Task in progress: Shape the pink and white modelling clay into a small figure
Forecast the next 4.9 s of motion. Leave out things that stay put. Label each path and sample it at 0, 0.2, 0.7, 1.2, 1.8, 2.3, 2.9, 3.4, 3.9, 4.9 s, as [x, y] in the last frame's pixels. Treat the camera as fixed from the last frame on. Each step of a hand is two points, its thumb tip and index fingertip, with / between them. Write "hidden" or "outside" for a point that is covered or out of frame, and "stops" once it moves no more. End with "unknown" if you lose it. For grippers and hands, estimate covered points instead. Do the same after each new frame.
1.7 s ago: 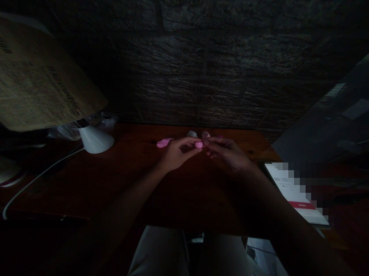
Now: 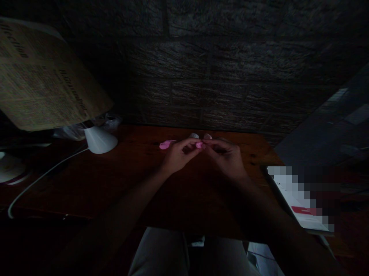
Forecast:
small pink clay figure: [199, 145] [199, 146] [198, 146] [198, 142] [202, 143] [202, 145] [206, 144] [203, 144] stops
left hand: [201, 149]/[202, 145] [201, 149]/[202, 144] [199, 149]/[202, 145] [200, 147]/[198, 141] [199, 149]/[203, 143] [199, 150]/[203, 144] [185, 140]/[186, 136] [201, 149]/[202, 143] stops

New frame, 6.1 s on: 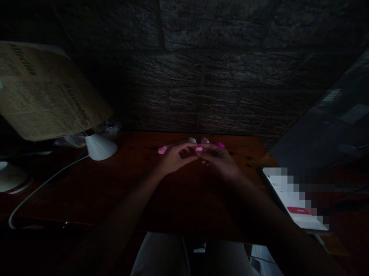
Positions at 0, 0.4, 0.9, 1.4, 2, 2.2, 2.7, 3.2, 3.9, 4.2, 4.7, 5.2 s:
small pink clay figure: [199, 149] [198, 156] [200, 159] stops
oblong lump of pink clay: [163, 150] [169, 147] [188, 149] [192, 150] [190, 150] [191, 151] [191, 150] [196, 152] [186, 145] [174, 146] [165, 153] [165, 153]
left hand: [197, 157]/[197, 147] [173, 149]/[173, 147] [194, 150]/[196, 143] [199, 152]/[202, 146] [199, 152]/[200, 145] [199, 152]/[199, 145] [198, 152]/[200, 144] [198, 153]/[200, 145] [192, 146]/[191, 140] [177, 146]/[178, 140] [200, 159]/[197, 150] [202, 159]/[202, 158]
right hand: [196, 152]/[195, 147] [196, 160]/[195, 158] [207, 146]/[205, 144] [202, 151]/[199, 147] [202, 151]/[199, 149] [201, 150]/[199, 149] [202, 148]/[199, 149] [201, 148]/[199, 153] [213, 138]/[211, 143] [211, 141]/[211, 136] [213, 139]/[211, 144] [209, 145]/[206, 140]

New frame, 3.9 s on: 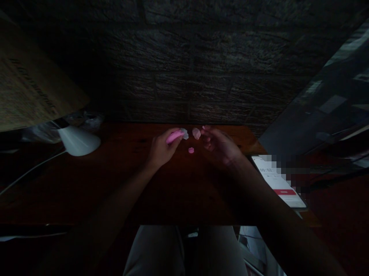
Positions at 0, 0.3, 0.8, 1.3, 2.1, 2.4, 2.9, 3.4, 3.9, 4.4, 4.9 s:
small pink clay figure: [191, 150] [191, 150] [191, 150] [192, 149] [187, 137] stops
oblong lump of pink clay: [175, 136] [163, 138] [152, 144] stops
left hand: [182, 138]/[182, 131] [167, 139]/[169, 133] [191, 151]/[189, 142] [193, 151]/[193, 149] [188, 141]/[189, 136] stops
right hand: [203, 128]/[201, 134] [202, 131]/[202, 126] [203, 129]/[201, 134] [199, 135]/[196, 131] [200, 134]/[200, 129] [203, 128]/[201, 132] [200, 130]/[199, 133] [199, 133]/[198, 131] [198, 134]/[198, 132] [199, 133]/[199, 131] [194, 137]/[193, 134]

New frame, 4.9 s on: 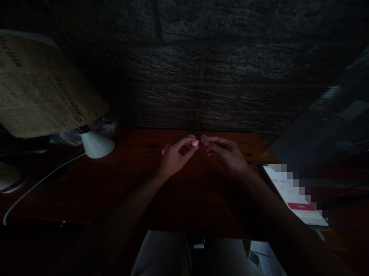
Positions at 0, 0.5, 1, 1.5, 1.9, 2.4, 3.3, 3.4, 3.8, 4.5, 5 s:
right hand: [204, 143]/[203, 140] [199, 145]/[198, 146] [198, 144]/[198, 146] [199, 144]/[197, 145] [199, 144]/[197, 146] [205, 140]/[203, 140] [199, 145]/[199, 145] [199, 146]/[198, 146] [200, 145]/[199, 146] [200, 146]/[197, 145] [201, 149]/[197, 149]

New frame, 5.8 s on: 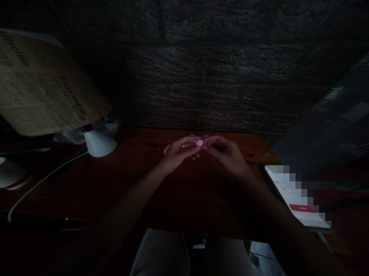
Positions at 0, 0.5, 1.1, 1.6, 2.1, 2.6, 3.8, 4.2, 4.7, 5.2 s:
left hand: [201, 150]/[202, 140] [199, 144]/[200, 139] [200, 147]/[201, 141] [200, 144]/[199, 139] [201, 145]/[201, 141] [199, 142]/[198, 139] stops
right hand: [203, 148]/[202, 145] [203, 147]/[203, 144] [202, 147]/[202, 146] [202, 146]/[202, 147] [202, 147]/[201, 147] [202, 148]/[201, 148] [211, 140]/[211, 135] [210, 140]/[209, 136] [207, 142]/[211, 142] [208, 142]/[207, 138]

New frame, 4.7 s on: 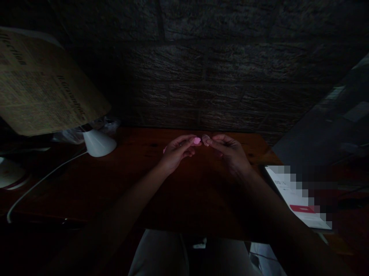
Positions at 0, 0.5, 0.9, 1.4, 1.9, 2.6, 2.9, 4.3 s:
small pink clay figure: [197, 140] [196, 140] [196, 140] [200, 150] [202, 162] stops
left hand: [196, 140]/[196, 138] [196, 140]/[196, 138] [195, 139]/[195, 138] [200, 149]/[200, 148] [203, 160]/[205, 157] [201, 151]/[202, 148] [201, 151]/[201, 149] [198, 149]/[196, 148]
right hand: [207, 142]/[211, 141] [207, 141]/[207, 137] [209, 141]/[208, 136] [207, 142]/[207, 140] [202, 147]/[202, 146] [201, 148]/[198, 148] [201, 148]/[198, 151] [203, 153]/[202, 154]

